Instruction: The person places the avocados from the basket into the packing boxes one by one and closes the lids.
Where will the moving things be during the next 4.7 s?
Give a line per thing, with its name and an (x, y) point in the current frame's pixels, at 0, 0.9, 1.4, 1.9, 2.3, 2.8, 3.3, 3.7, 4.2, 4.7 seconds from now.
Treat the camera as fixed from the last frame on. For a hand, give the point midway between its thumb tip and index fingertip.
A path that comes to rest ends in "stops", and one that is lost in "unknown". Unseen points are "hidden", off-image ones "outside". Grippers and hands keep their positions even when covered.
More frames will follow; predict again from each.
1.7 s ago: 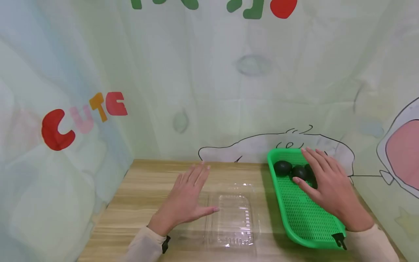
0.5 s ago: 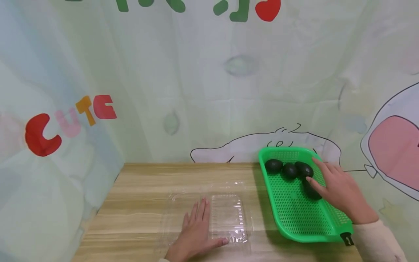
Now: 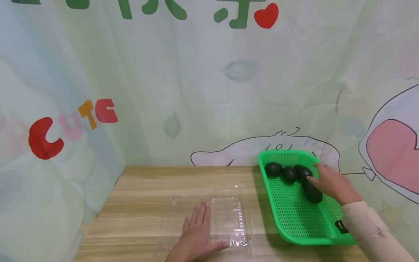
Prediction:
dark green avocado: (312, 191) (312, 191) (309, 194) (306, 189) (304, 189) (303, 187) (303, 188) (301, 189) (305, 183) (310, 178)
right hand: (300, 171) (297, 184) (294, 190) (292, 188) (292, 187) (291, 189) (291, 188) (292, 190) (295, 184) (298, 178)

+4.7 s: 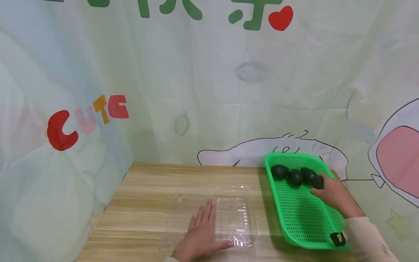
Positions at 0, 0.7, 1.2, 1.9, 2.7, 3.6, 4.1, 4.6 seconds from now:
dark green avocado: (318, 183) (314, 182) (297, 188) (261, 199) (227, 218) (221, 225) stops
right hand: (305, 181) (302, 181) (285, 185) (249, 197) (218, 217) (213, 216) (221, 213) (231, 204)

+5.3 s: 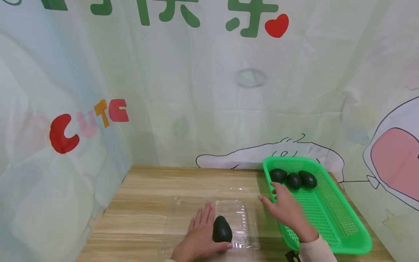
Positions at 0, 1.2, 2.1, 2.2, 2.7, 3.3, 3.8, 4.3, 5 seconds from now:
right hand: (255, 187) (288, 176) (291, 178) (291, 179) (293, 180) (292, 179) (292, 180) (290, 182) (289, 183)

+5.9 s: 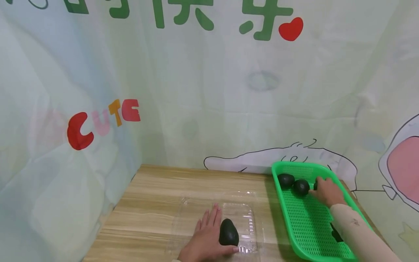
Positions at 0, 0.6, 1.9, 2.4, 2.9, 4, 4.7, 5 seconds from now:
dark green avocado: (319, 186) (321, 187) (303, 203) (281, 212) (260, 220) (244, 227) (244, 234) (248, 236)
right hand: (303, 186) (305, 185) (286, 196) (264, 205) (244, 213) (231, 219) (234, 217) (245, 212)

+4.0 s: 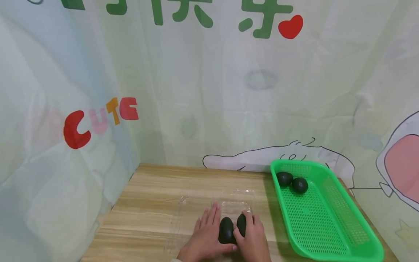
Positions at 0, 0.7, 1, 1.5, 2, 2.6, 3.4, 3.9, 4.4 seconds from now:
dark green avocado: (243, 226) (243, 232) (248, 235) stops
right hand: (230, 217) (234, 216) (244, 211) (270, 196) (286, 184) (288, 174) (285, 178) (288, 181) (288, 186)

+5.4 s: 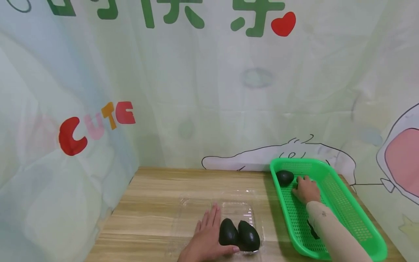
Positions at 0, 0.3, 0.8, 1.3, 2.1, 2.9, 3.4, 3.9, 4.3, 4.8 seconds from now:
dark green avocado: (299, 187) (299, 186) (299, 184) (304, 184) (295, 181) (272, 179) (249, 183) (232, 186) (228, 191) (226, 204)
right hand: (286, 185) (286, 185) (285, 184) (288, 184) (280, 179) (257, 178) (235, 181) (218, 186) (216, 189) (213, 193)

